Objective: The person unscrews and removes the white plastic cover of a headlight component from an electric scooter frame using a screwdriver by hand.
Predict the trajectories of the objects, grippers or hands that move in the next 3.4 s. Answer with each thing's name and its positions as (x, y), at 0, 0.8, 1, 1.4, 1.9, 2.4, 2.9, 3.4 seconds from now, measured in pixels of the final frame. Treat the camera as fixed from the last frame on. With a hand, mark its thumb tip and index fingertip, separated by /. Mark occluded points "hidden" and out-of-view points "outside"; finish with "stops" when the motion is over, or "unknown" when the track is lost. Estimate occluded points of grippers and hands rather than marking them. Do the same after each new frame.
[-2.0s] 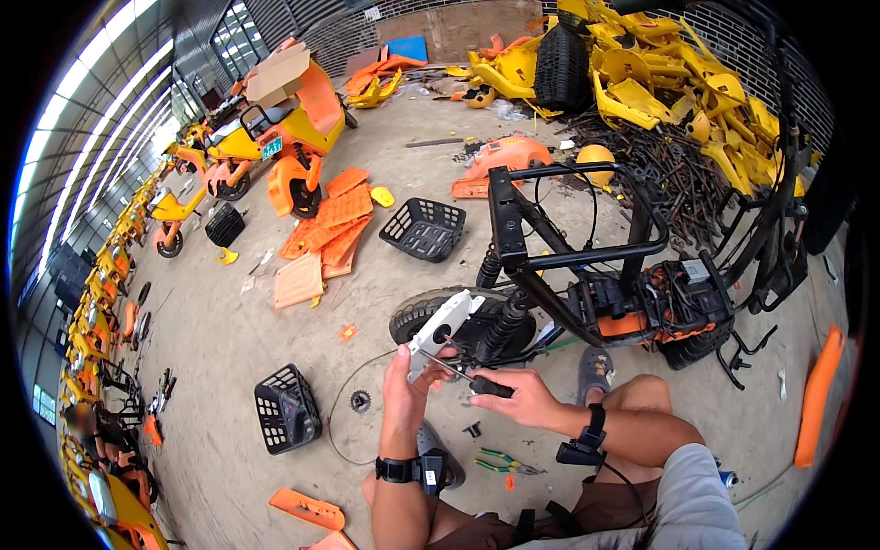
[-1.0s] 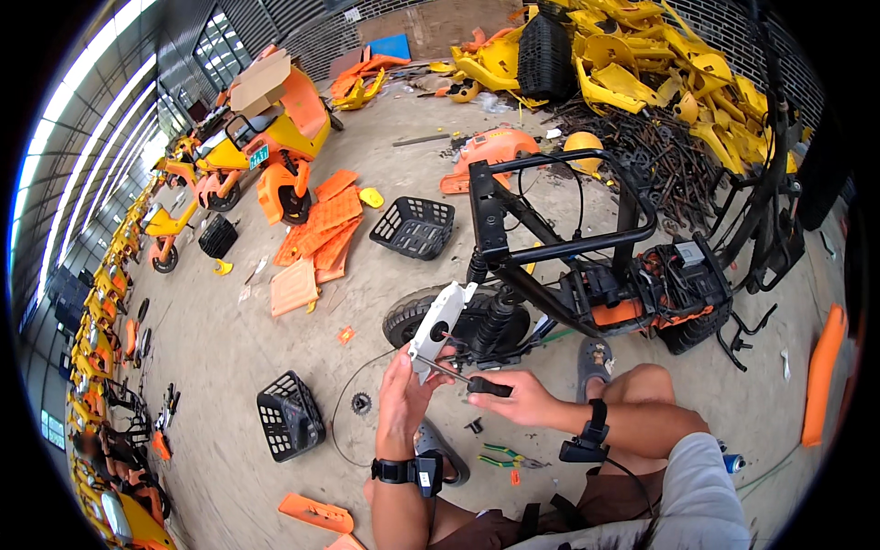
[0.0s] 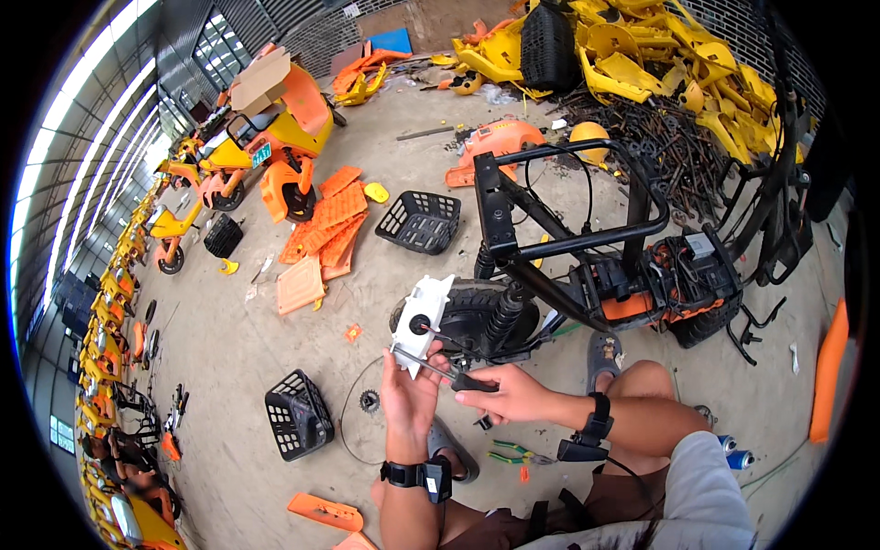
white and clear headlight unit: (419, 324) (375, 320) (384, 315) (393, 320) (394, 325) (398, 313) (392, 300) (378, 334)
black and red handled screwdriver: (454, 377) (457, 389) (463, 385) (463, 390) (456, 392) (451, 386) (448, 371) (449, 351)
left hand: (381, 351)/(418, 334) (358, 354)/(381, 337) (362, 349)/(386, 332) (373, 351)/(399, 332) (365, 355)/(395, 339) (365, 360)/(402, 343) (430, 364)/(442, 345) (457, 360)/(452, 341)
right hand: (463, 400)/(462, 392) (472, 404)/(469, 390) (479, 399)/(474, 388) (474, 400)/(474, 395) (467, 402)/(465, 396) (462, 407)/(460, 395) (459, 397)/(460, 389) (459, 380)/(454, 356)

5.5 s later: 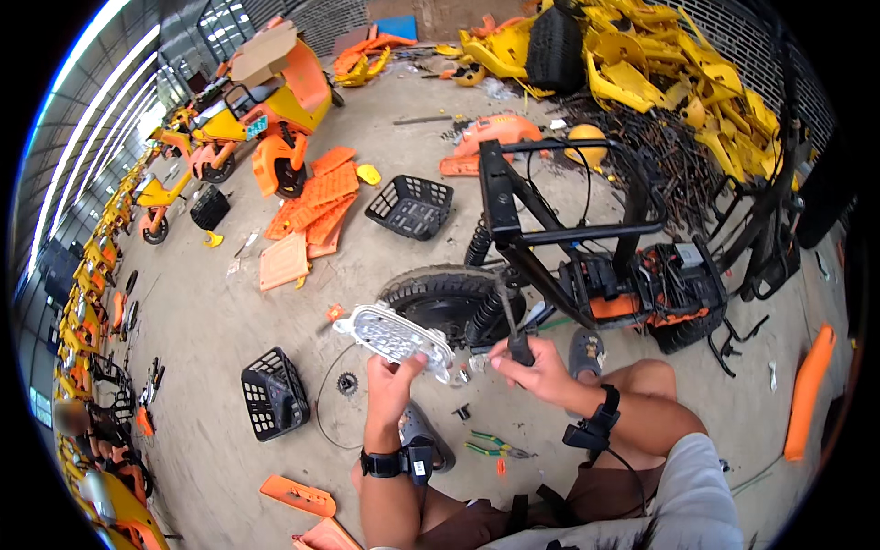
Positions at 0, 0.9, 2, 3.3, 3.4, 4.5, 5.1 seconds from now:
white and clear headlight unit: (396, 338) (480, 356) (479, 363) (480, 367) (480, 366) (481, 367) (489, 357)
black and red handled screwdriver: (514, 330) (529, 311) (523, 323) (522, 324) (522, 324) (523, 324) (543, 304)
left hand: (422, 357)/(423, 343) (474, 374)/(476, 344) (458, 371)/(469, 359) (455, 372)/(469, 362) (455, 374)/(469, 363) (457, 377)/(471, 364) (473, 370)/(487, 356)
right hand: (495, 364)/(490, 358) (502, 331)/(490, 323) (497, 348)/(488, 331) (497, 348)/(490, 335) (497, 348)/(490, 335) (497, 348)/(488, 336) (512, 336)/(504, 332)

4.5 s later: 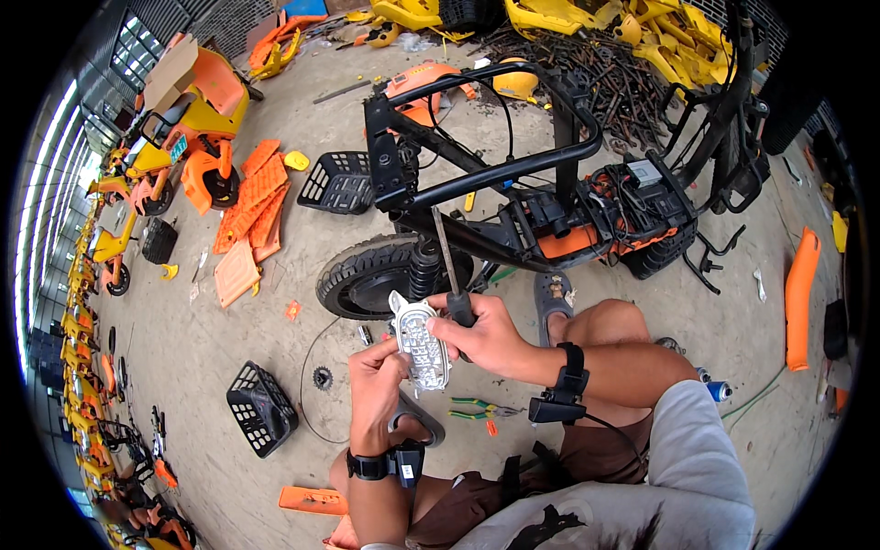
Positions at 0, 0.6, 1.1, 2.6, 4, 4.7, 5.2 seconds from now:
white and clear headlight unit: (422, 345) (430, 333) (428, 333) (417, 350) (432, 332) (424, 332) (432, 322)
black and red handled screwdriver: (455, 290) (473, 263) (469, 271) (452, 292) (472, 273) (511, 257) (469, 257)
left hand: (401, 359)/(414, 342) (416, 349)/(429, 330) (415, 346)/(429, 324) (404, 367)/(414, 343) (421, 346)/(432, 326) (414, 347)/(426, 316) (420, 344)/(430, 310)
right hand: (429, 324)/(420, 311) (446, 306)/(439, 302) (444, 296)/(435, 286) (423, 326)/(416, 310) (445, 297)/(437, 289) (496, 230)/(483, 211) (449, 286)/(438, 266)

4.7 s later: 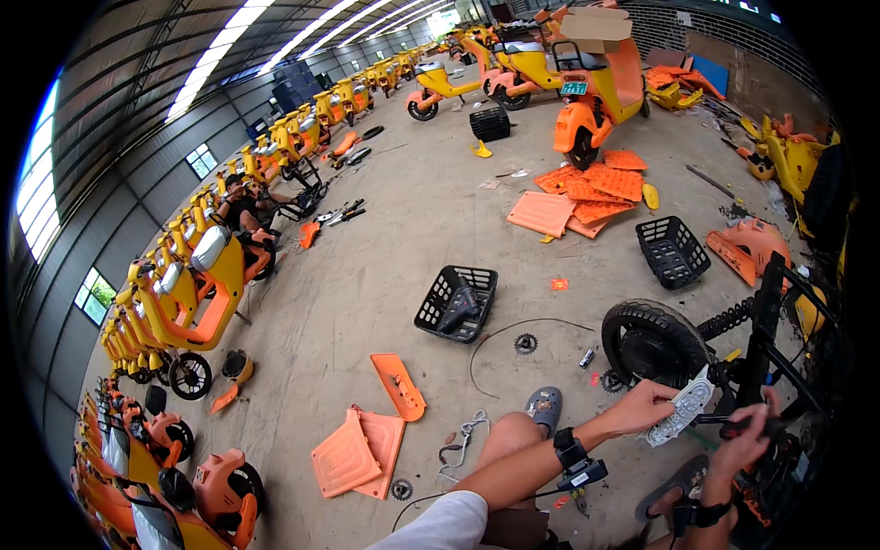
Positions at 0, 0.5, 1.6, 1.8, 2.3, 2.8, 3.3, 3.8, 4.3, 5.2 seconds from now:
black and red handled screwdriver: (749, 423) (734, 399) (724, 401) (726, 400) (725, 397) (726, 399) (725, 401) (722, 399) (717, 402) hidden
left hand: (668, 411)/(690, 403) (670, 413)/(693, 403) (652, 394)/(664, 385) (649, 374)/(655, 378) (642, 375)/(651, 388) (656, 370)/(663, 361) (678, 401)/(680, 398) (664, 409)/(674, 399) (658, 405)/(667, 400) (657, 406)/(665, 401)
right hand: (762, 402)/(764, 385) (712, 402)/(714, 384) (699, 399)/(694, 395) (704, 397)/(697, 396) (699, 396)/(693, 395) (700, 398)/(695, 398) (705, 398)/(701, 401) (696, 400)/(689, 397) (691, 402)/(687, 396) unknown

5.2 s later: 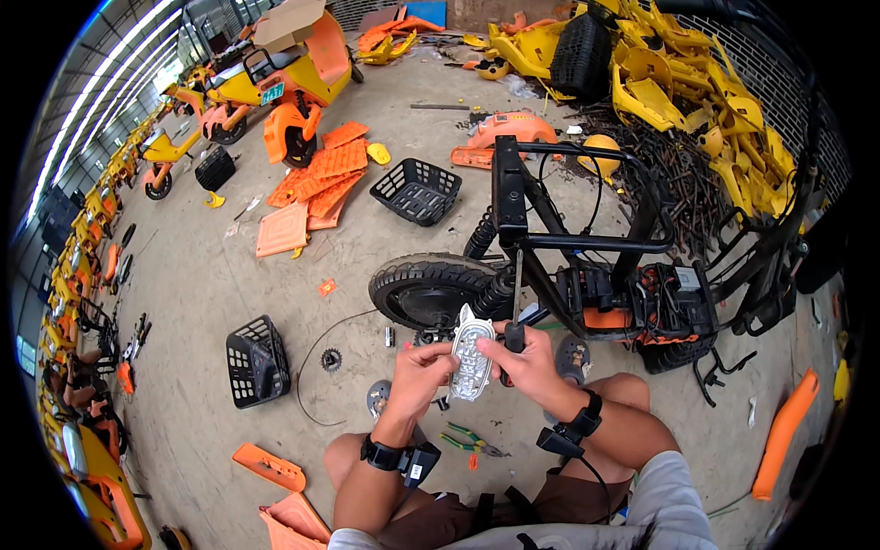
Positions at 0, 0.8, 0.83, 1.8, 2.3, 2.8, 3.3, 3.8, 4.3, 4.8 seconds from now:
left hand: (455, 359)/(461, 347) (452, 361)/(461, 347) (452, 361)/(460, 347) (451, 368)/(461, 352) (444, 363)/(455, 346) (436, 348)/(444, 341) (436, 343)/(443, 334) (454, 359)/(457, 339) stops

